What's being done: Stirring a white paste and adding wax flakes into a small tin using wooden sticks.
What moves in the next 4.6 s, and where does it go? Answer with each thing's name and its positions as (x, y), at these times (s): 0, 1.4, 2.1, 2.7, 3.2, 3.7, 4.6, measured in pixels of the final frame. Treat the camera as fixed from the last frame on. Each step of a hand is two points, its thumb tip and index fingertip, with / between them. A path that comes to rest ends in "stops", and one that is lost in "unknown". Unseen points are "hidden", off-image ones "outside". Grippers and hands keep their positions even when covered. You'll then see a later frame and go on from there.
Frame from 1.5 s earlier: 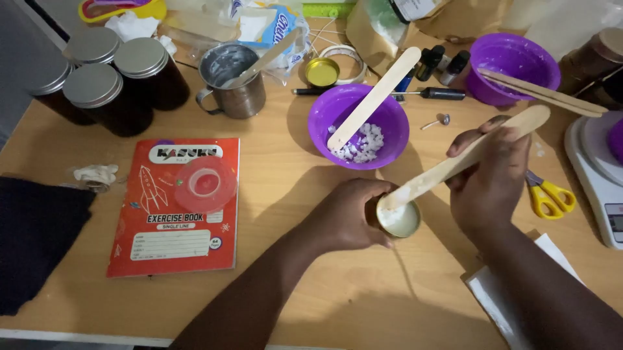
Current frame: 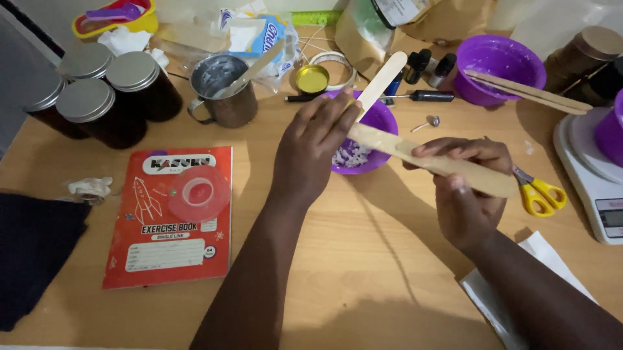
small gold tin of white wax: hidden hidden hidden (404, 237) (389, 229) (388, 215) (387, 214)
wide wooden stick: (431, 159) (433, 182) (435, 166) (519, 123) (487, 155) (467, 195) (460, 161)
left hand: (337, 122)/(359, 102) (343, 127)/(364, 110) (343, 126)/(365, 110) (395, 273)/(408, 216) (387, 270)/(387, 212) (388, 245)/(385, 202) (388, 248)/(384, 201)
right hand: (456, 173)/(458, 161) (449, 202)/(456, 181) (456, 175)/(457, 162) (601, 96)/(578, 106) (540, 112)/(530, 117) (498, 186)/(488, 177) (492, 130)/(481, 133)

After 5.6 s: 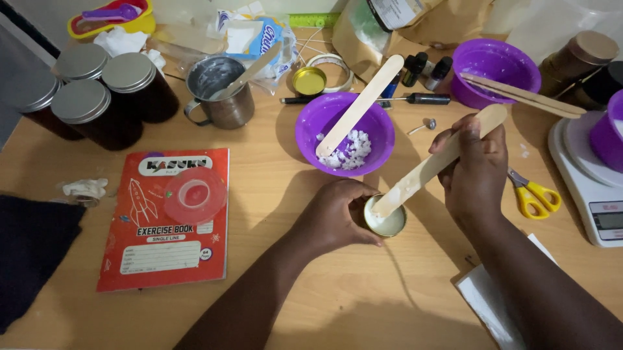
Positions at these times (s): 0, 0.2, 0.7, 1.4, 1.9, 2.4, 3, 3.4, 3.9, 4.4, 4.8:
wide wooden stick: (439, 161) (436, 162) (424, 167) (473, 169) (457, 176) (457, 161) (447, 161) (443, 161) (437, 164) (421, 176) (460, 160)
left hand: (387, 250)/(384, 207) (383, 252)/(380, 196) (383, 253)/(381, 196) (385, 250)/(382, 205) (383, 247)/(384, 202) (384, 248)/(383, 204) (384, 248)/(386, 200) (383, 248)/(384, 205) (385, 249)/(386, 205) (383, 252)/(381, 195) (383, 247)/(383, 205)
right hand: (472, 118)/(462, 126) (472, 119)/(457, 124) (460, 128)/(446, 133) (504, 147)/(501, 144) (484, 155)/(469, 149) (489, 125)/(479, 125) (479, 118)/(466, 123) (476, 115)/(463, 124) (472, 121)/(458, 128) (451, 136)/(439, 141) (500, 118)/(491, 119)

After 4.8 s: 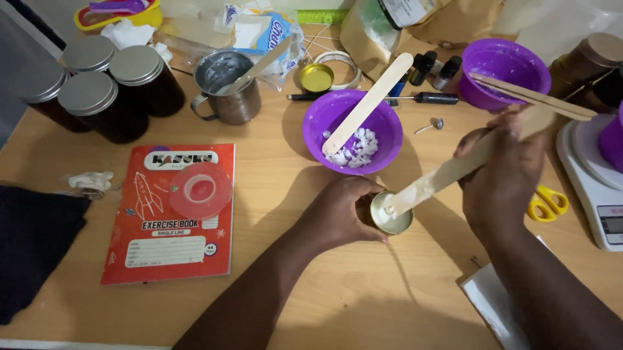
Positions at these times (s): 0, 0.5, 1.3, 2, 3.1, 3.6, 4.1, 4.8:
wide wooden stick: (469, 160) (464, 205) (471, 181) (468, 163) (454, 161) (445, 163) (436, 166) (467, 191)
right hand: (512, 119)/(502, 120) (487, 208)/(489, 198) (507, 168)/(501, 168) (513, 136)/(497, 135) (501, 126)/(480, 128) (494, 127)/(472, 127) (474, 127)/(459, 128) (485, 179)/(472, 182)

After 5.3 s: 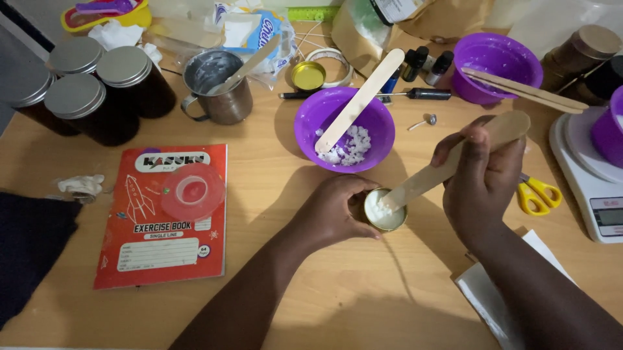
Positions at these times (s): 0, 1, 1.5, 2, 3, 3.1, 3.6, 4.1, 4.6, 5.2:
wide wooden stick: (454, 162) (443, 157) (438, 160) (436, 163) (457, 177) (456, 176) (449, 212) (460, 177) (453, 159) (439, 157)
left hand: (384, 244)/(386, 195) (385, 244)/(386, 194) (384, 243)/(382, 188) (380, 237)/(381, 185) (369, 230)/(379, 185) (375, 245)/(379, 178) (380, 236)/(377, 197) (378, 240)/(379, 195) (377, 240)/(373, 184) (378, 244)/(377, 188)
right hand: (480, 129)/(475, 130) (476, 112)/(463, 120) (471, 121)/(460, 123) (474, 122)/(461, 125) (494, 171)/(489, 166) (481, 166)/(469, 157) (460, 211)/(444, 208) (486, 163)/(486, 163) (488, 139)/(473, 132) (482, 130)/(462, 125)

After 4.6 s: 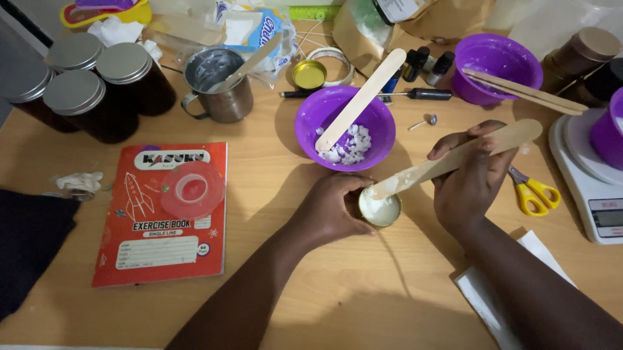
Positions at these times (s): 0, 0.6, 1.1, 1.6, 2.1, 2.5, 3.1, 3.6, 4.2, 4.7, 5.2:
wide wooden stick: (456, 159) (441, 157) (431, 154) (445, 160) (471, 177) (469, 168) (451, 163) (445, 164) (439, 164) (473, 166) (467, 188)
left hand: (378, 239)/(375, 183) (379, 243)/(379, 188) (378, 239)/(382, 182) (370, 251)/(379, 187) (381, 248)/(369, 203) (379, 244)/(372, 201) (378, 248)/(375, 203) (376, 246)/(381, 192) (369, 232)/(387, 186) (377, 250)/(373, 199) (374, 245)/(369, 204)
right hand: (492, 139)/(476, 132) (485, 130)/(465, 125) (465, 120)/(448, 121) (483, 128)/(465, 128) (493, 161)/(496, 159) (495, 145)/(492, 147) (484, 134)/(472, 136) (481, 132)/(467, 132) (470, 130)/(457, 132) (498, 143)/(499, 144) (485, 180)/(516, 166)

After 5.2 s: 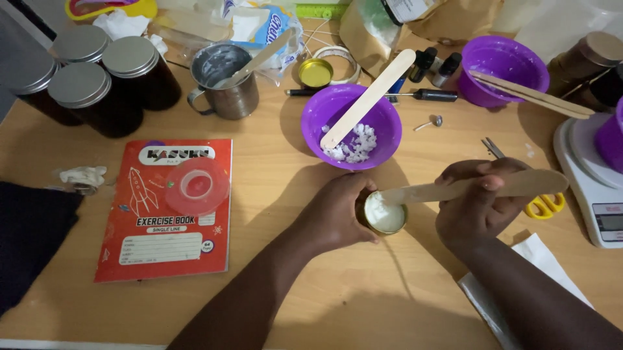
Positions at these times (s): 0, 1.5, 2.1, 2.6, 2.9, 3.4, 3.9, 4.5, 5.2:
small gold tin of white wax: (384, 212) (384, 214) (383, 213) (381, 213) (382, 213) (382, 213) (380, 215) (392, 198) (358, 112)
wide wooden stick: (473, 189) (470, 171) (472, 183) (463, 170) (455, 168) (446, 165) (438, 164) (489, 147) (456, 146)
left hand: (377, 245)/(373, 203) (386, 252)/(383, 198) (378, 245)/(384, 195) (376, 246)/(386, 192) (376, 243)/(382, 188) (378, 243)/(384, 189) (373, 240)/(387, 190) (390, 224)/(395, 172) (334, 111)/(379, 86)
right hand: (492, 181)/(522, 168) (527, 146)/(483, 159) (530, 172)/(483, 177) (522, 145)/(476, 156) (517, 139)/(477, 149) (509, 128)/(464, 142) (494, 122)/(452, 140) (572, 113)/(499, 124) (481, 163)/(469, 151)

